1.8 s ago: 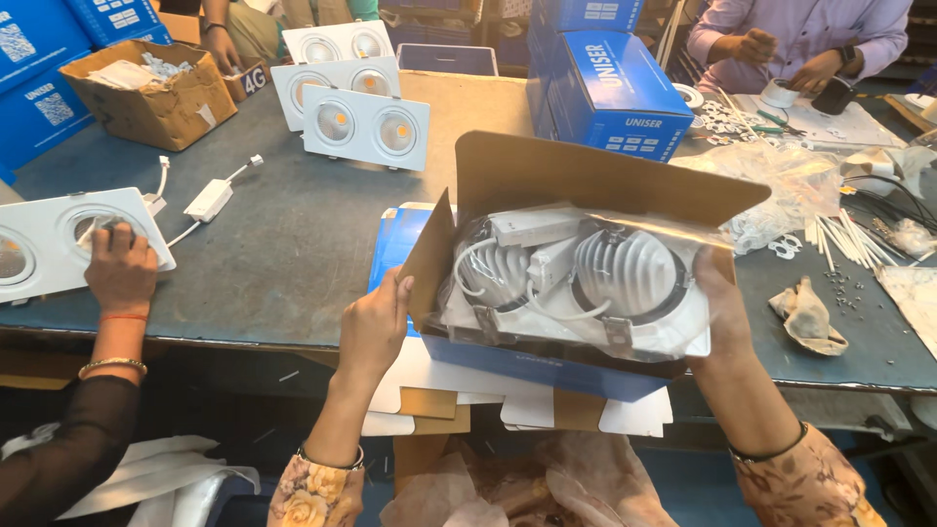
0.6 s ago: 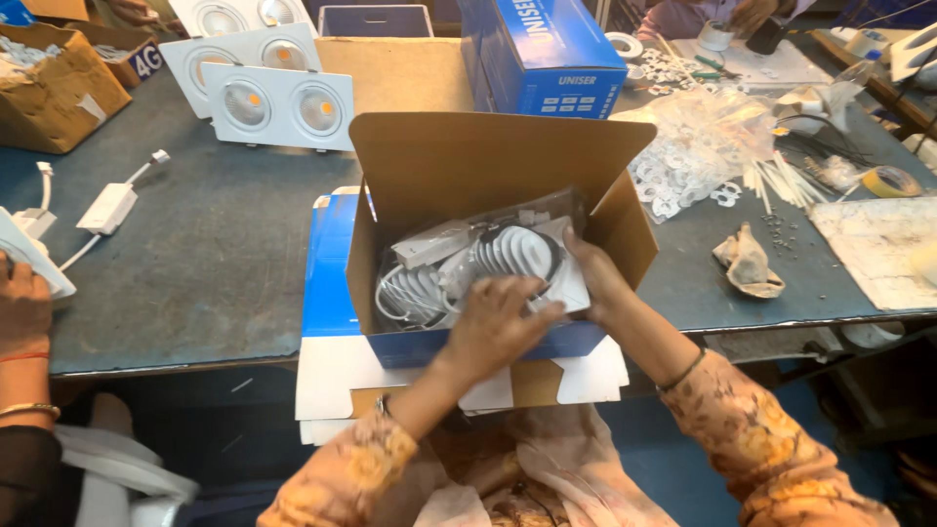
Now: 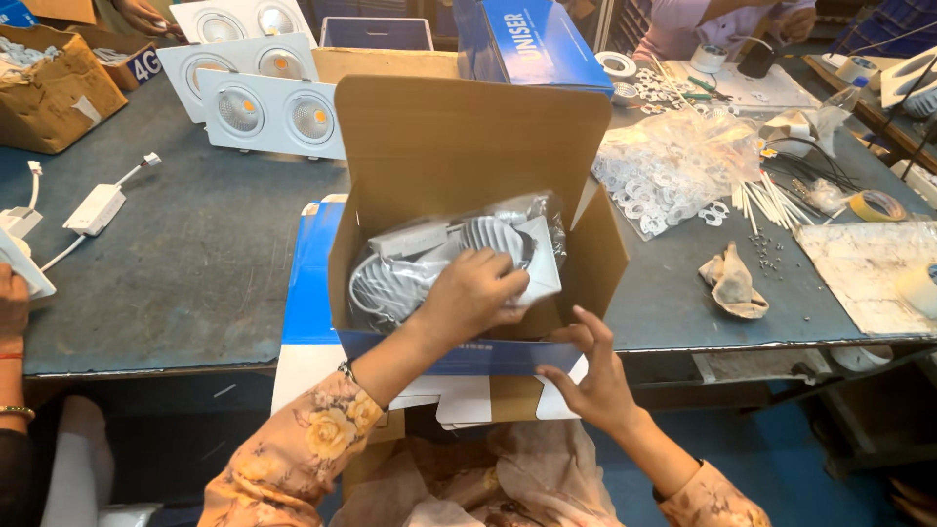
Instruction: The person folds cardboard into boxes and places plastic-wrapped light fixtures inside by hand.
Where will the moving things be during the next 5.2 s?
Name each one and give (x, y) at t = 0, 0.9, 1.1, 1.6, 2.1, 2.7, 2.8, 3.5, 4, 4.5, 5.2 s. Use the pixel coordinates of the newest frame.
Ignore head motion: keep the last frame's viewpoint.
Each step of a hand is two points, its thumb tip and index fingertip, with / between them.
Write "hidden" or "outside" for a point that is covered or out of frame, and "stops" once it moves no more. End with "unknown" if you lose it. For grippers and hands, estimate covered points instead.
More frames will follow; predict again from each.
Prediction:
blue UNISER cardboard box: (471, 249) (481, 254) (477, 253) (477, 277) (469, 290) (465, 278) (465, 281) (476, 281) (466, 284) (464, 292) (467, 280)
plastic-wrapped twin light fixture: (454, 266) (452, 302) (452, 302) (452, 302) (452, 302) (452, 302) (452, 302) (452, 302) (452, 302) hidden hidden
left hand: (522, 313)/(511, 294) (165, 184)/(201, 175) (305, 209)/(312, 194) (399, 277)/(346, 232) (397, 284)/(340, 243) (395, 281)/(343, 241) (392, 280)/(344, 241) (379, 247)/(365, 229) (371, 227)/(365, 216) (387, 285)/(379, 251) (448, 352)/(435, 278)
right hand: (536, 364)/(578, 303) (627, 239)/(601, 226) (607, 225)/(572, 224) (566, 246)/(554, 228) (608, 247)/(580, 194) (505, 255)/(563, 169) (507, 263)/(572, 173) (522, 261)/(538, 200) (541, 237)/(566, 194) (555, 283)/(541, 255) (527, 344)/(517, 273)

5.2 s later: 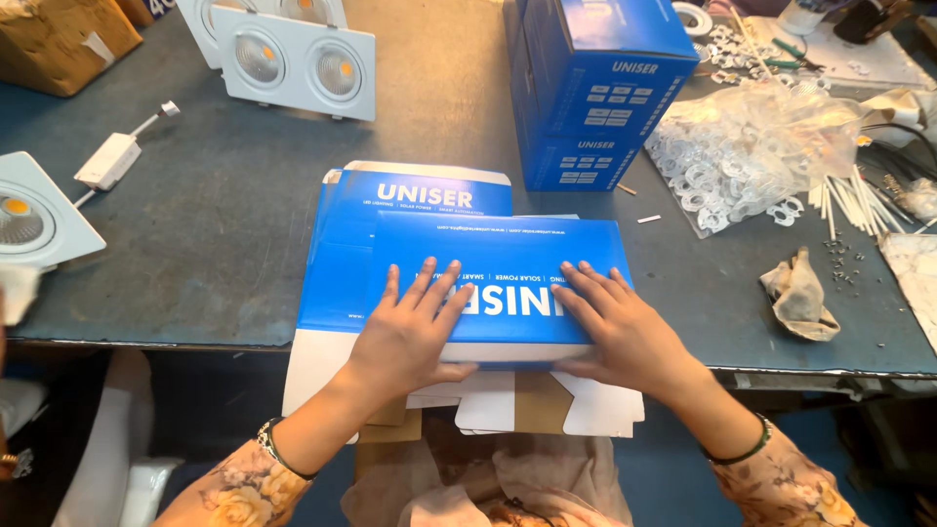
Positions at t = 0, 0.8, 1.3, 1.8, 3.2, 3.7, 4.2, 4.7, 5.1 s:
blue UNISER cardboard box: (501, 290) (492, 345) (487, 336) (496, 297) (491, 323) (490, 303) (515, 307) outside outside
left hand: (473, 369)/(465, 286) (465, 330)/(460, 274) (387, 347)/(398, 314) (406, 356)/(408, 324) (494, 296)/(486, 228) (360, 381)/(324, 338) (429, 323)/(348, 277) outside (612, 86)/outside
right hand: (562, 367)/(558, 287) (561, 326)/(562, 276) (602, 345)/(598, 311) (597, 343)/(604, 325) (537, 297)/(544, 241) (637, 263)/(600, 259) (656, 257)/(617, 236) (751, 91)/(769, 82) (657, 77)/(736, 49)

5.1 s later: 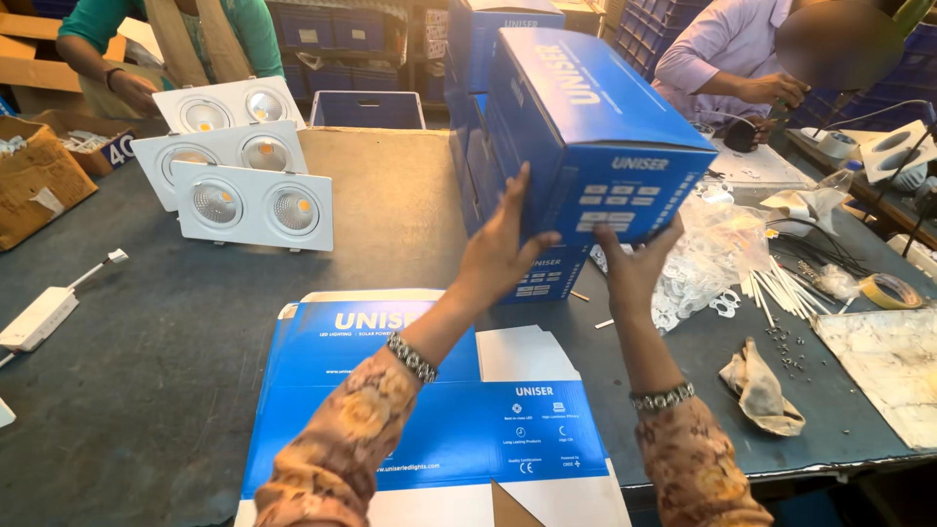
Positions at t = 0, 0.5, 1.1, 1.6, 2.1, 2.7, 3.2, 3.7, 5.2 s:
blue UNISER cardboard box: (593, 135) (564, 120) (563, 226) stops
blue UNISER cardboard box: (432, 425) (432, 425) (432, 425) (419, 455) (440, 449) (456, 336) (541, 287) (530, 313) (562, 431)
left hand: (557, 240)/(520, 168) (525, 233)/(497, 191) outside outside outside/(219, 525) outside/(158, 506) (228, 519)/(248, 480) (342, 467)/(354, 422) outside
right hand: (596, 226)/(659, 200) (601, 189)/(621, 169) (613, 490)/(617, 456) (583, 499)/(603, 466) (646, 458)/(626, 445) (655, 257)/(654, 239) (602, 197)/(598, 180) (516, 268)/(491, 237) outside/(483, 402)

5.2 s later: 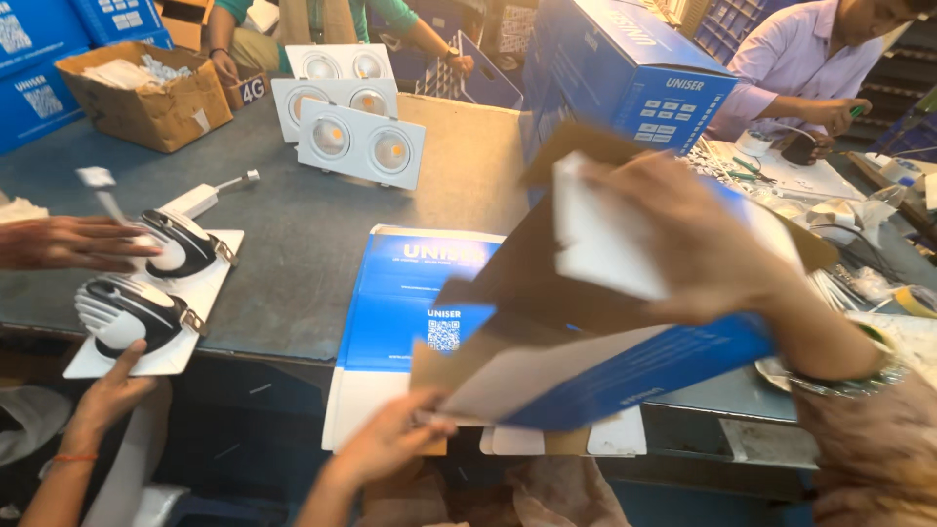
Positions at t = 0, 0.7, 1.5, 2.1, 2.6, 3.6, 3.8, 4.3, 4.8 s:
blue UNISER cardboard box: (615, 300) (510, 325) (523, 328) (508, 336) (520, 327) (525, 331) (529, 325) (536, 297) (530, 303)
left hand: (454, 424)/(457, 393) (440, 384)/(436, 304) (547, 339)/(598, 256) (543, 308)/(562, 247) (535, 338)/(565, 285) (415, 366)/(409, 287) (403, 436)/(386, 323) (490, 343)/(423, 313) (468, 332)/(418, 319)
right hand: (635, 298)/(602, 173) (619, 436)/(672, 372) (656, 427)/(736, 373) (565, 414)/(575, 330) (561, 369)/(580, 298) (569, 369)/(581, 323) (571, 365)/(573, 305) (566, 352)/(569, 284) (564, 352)/(566, 287)

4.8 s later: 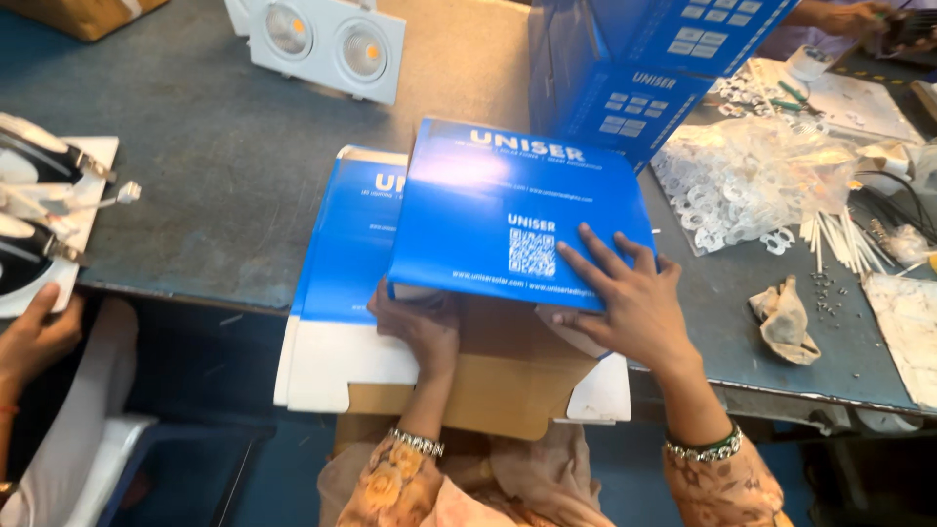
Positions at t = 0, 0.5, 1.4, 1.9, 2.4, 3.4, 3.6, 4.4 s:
blue UNISER cardboard box: (515, 263) (527, 292) (567, 277) (531, 262) (520, 262) (527, 243) (527, 244) (510, 244)
left hand: (444, 288)/(385, 275) (401, 395)/(369, 343) (526, 312)/(466, 293) (493, 255)/(468, 237) (480, 268)/(446, 227) (464, 317)/(439, 227) (456, 324)/(374, 202) (423, 286)/(368, 236)
right hand: (551, 324)/(559, 248) (602, 401)/(613, 391) (735, 324)/(743, 301) (586, 260)/(602, 254) (550, 321)/(543, 262) (551, 335)/(616, 262) (562, 340)/(686, 263) (595, 315)/(631, 282)

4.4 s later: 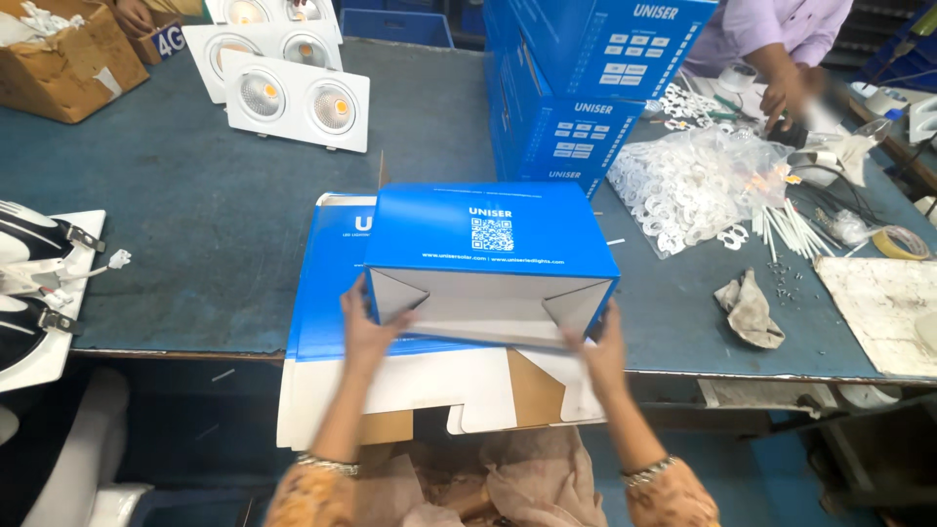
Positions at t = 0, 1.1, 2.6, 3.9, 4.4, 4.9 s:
blue UNISER cardboard box: (490, 263) (508, 283) (448, 215) (479, 289) (467, 282) (502, 268)
left hand: (414, 310)/(359, 270) (299, 272)/(314, 246) (420, 301)/(419, 254) (475, 392)/(481, 352) (480, 343)/(480, 294) (259, 370)/(267, 347)
right hand: (576, 321)/(606, 287) (555, 372)/(552, 362) (536, 371)/(533, 359) (552, 388)/(561, 370) (580, 397)/(605, 372) (565, 374)/(583, 353)

